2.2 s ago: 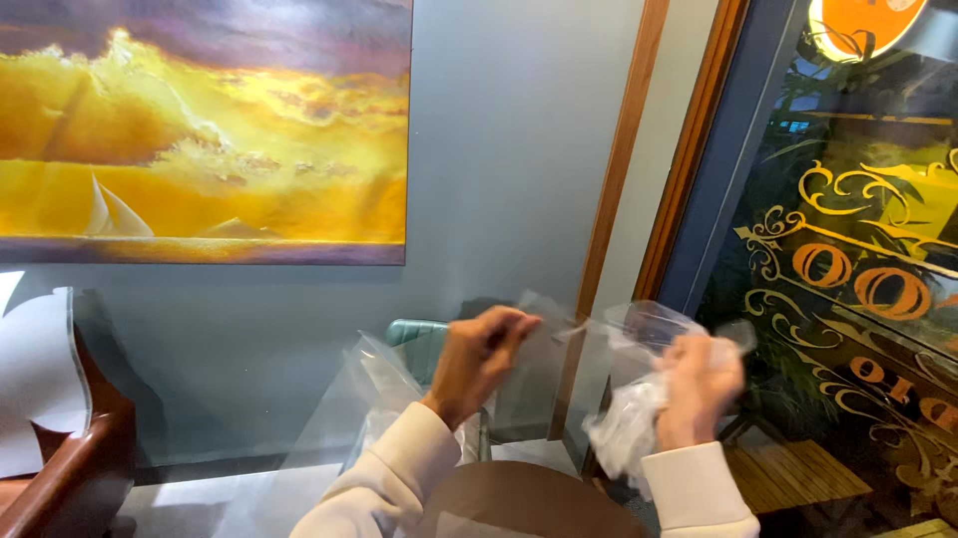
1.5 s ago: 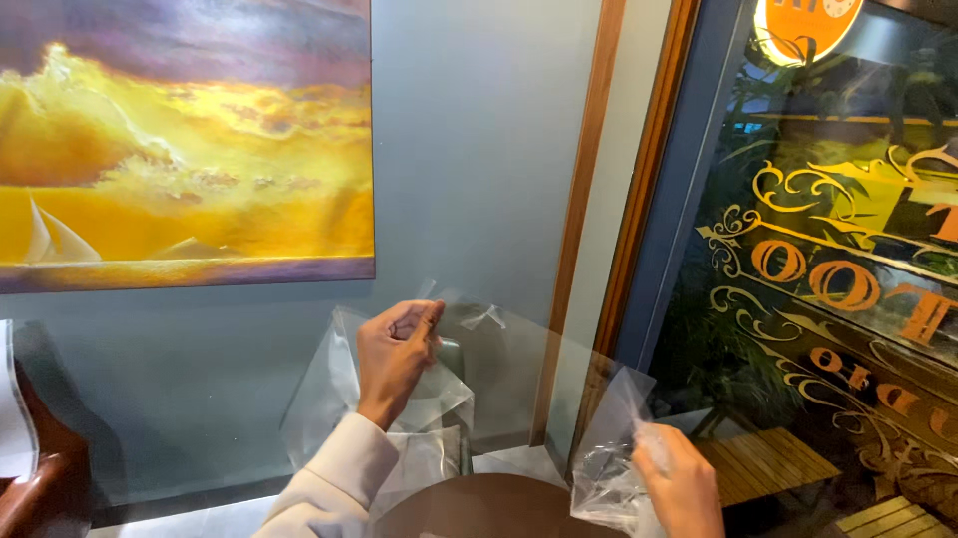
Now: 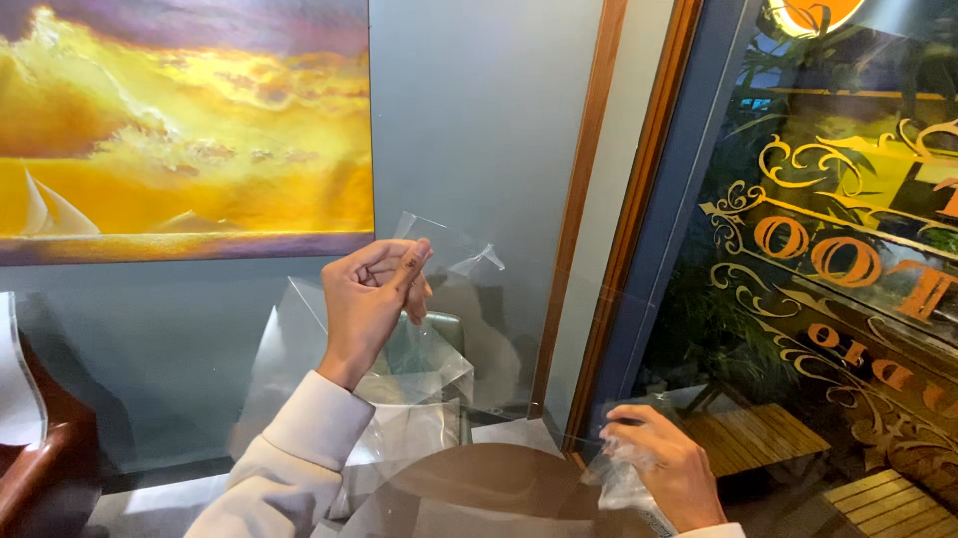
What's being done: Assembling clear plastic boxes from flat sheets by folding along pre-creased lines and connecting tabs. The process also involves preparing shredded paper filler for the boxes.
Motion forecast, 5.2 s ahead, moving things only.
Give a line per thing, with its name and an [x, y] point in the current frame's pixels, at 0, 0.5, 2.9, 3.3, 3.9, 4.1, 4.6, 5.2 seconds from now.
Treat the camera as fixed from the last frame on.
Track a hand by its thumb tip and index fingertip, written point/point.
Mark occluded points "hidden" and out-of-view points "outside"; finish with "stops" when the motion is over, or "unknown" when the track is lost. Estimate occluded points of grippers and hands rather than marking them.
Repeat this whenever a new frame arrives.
clear creased plastic box sheet: [479, 389] [469, 410] [490, 401] [509, 410] [516, 407] [518, 411] [513, 405] [494, 408]
crumpled wad of protective film: [626, 471] [629, 514] hidden hidden [573, 367] [573, 368] [555, 365] [576, 351]
left hand: [426, 241]/[430, 263] [404, 250]/[408, 267] [472, 284]/[478, 292] [488, 282]/[495, 296] [512, 292]/[517, 300] [522, 296]/[527, 301] [501, 289]/[510, 299] [525, 297]/[528, 307]
right hand: [630, 451]/[603, 435] [601, 477]/[582, 474] unknown

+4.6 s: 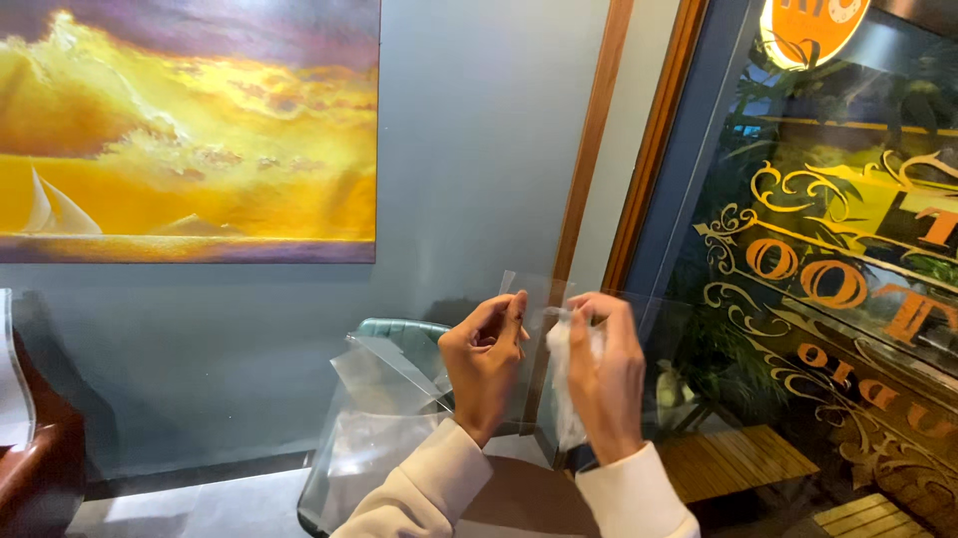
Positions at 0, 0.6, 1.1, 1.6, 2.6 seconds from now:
clear creased plastic box sheet: [531, 411] [514, 414] [533, 432] [551, 440] [557, 450]
crumpled wad of protective film: [572, 374] [594, 360] [625, 347] [646, 365] [657, 379]
left hand: [521, 299]/[529, 309] [544, 307]/[547, 317] [577, 365]/[573, 354] [592, 379]/[589, 367] [604, 381]/[595, 391]
right hand: [579, 319]/[576, 321] [563, 315]/[564, 290] [581, 320]/[571, 324] [591, 332]/[589, 338] [607, 342]/[626, 367]

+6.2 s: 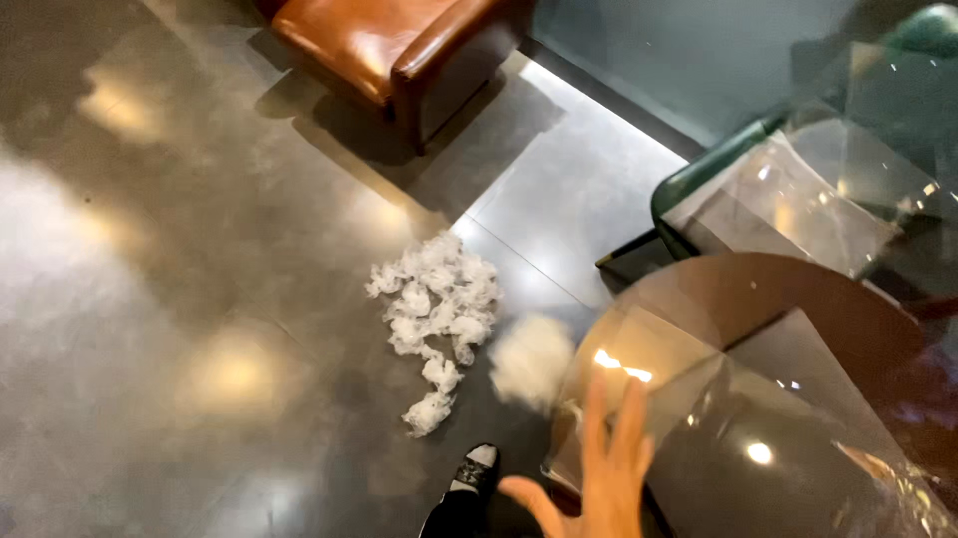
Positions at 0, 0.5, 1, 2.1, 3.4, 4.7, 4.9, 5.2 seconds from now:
clear creased plastic box sheet: hidden hidden [800, 491] outside outside outside outside outside
crumpled wad of protective film: [530, 360] [456, 294] [456, 294] hidden hidden hidden hidden hidden

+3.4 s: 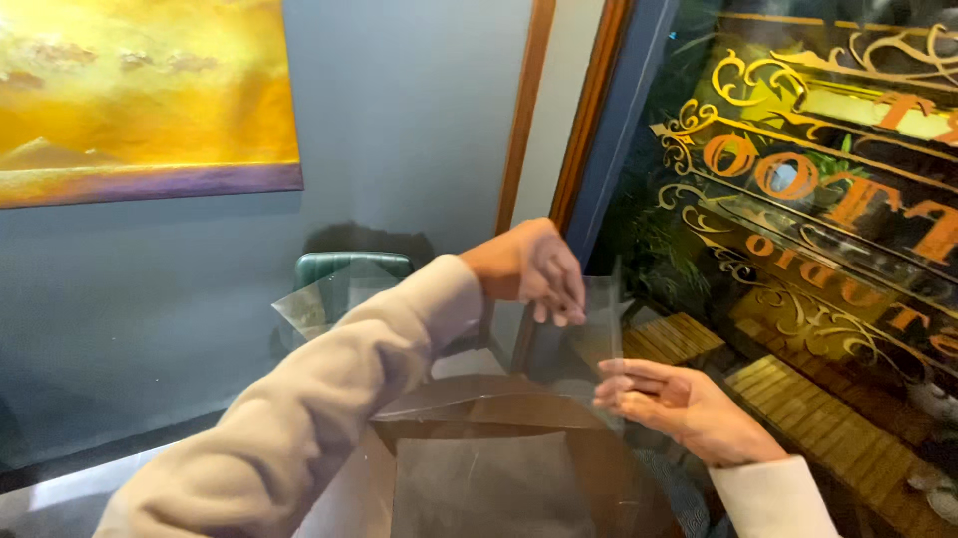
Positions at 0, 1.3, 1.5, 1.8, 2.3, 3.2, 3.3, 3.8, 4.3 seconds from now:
clear creased plastic box sheet: [486, 403] [503, 377] [478, 383] [470, 382] [474, 382] [487, 386] [484, 391] [480, 404] [490, 405]
left hand: [575, 310]/[580, 311] [599, 368]/[595, 363] [579, 376]/[567, 356] [540, 403]/[557, 380] [534, 356]/[556, 347] [589, 337]/[584, 344] [587, 355]/[582, 352] [569, 360]/[550, 355] [559, 316]/[558, 333]
right hand: [625, 407]/[601, 367] [595, 360]/[588, 350] [577, 358]/[568, 351] [573, 364]/[559, 345] [563, 362]/[560, 337] [590, 360]/[579, 358] [588, 363]/[576, 360] [581, 356]/[576, 353] [568, 363]/[568, 358]

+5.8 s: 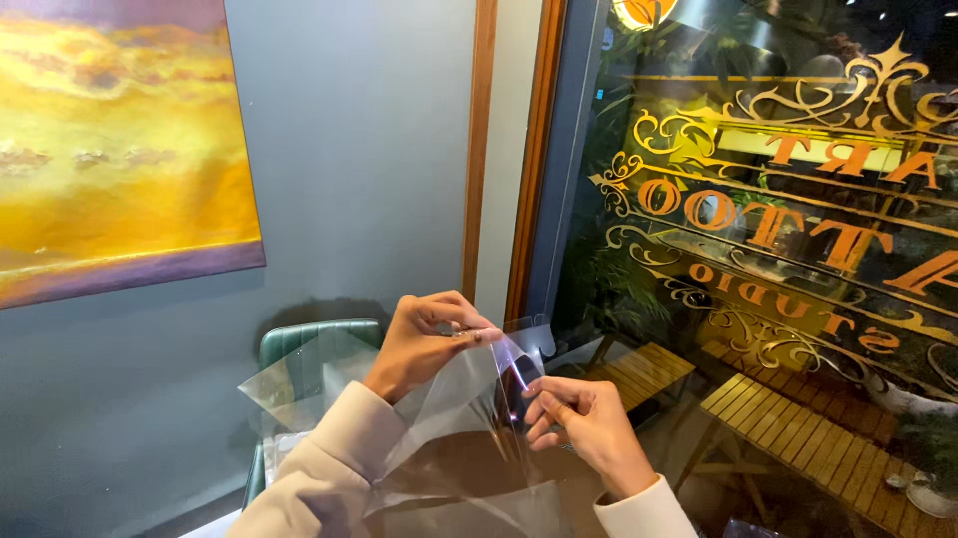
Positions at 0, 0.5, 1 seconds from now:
left hand: [500, 337]/[492, 333] [507, 349]/[513, 336] [506, 379]/[504, 325]
right hand: [539, 393]/[524, 397] [533, 365]/[552, 345] [528, 359]/[518, 349]

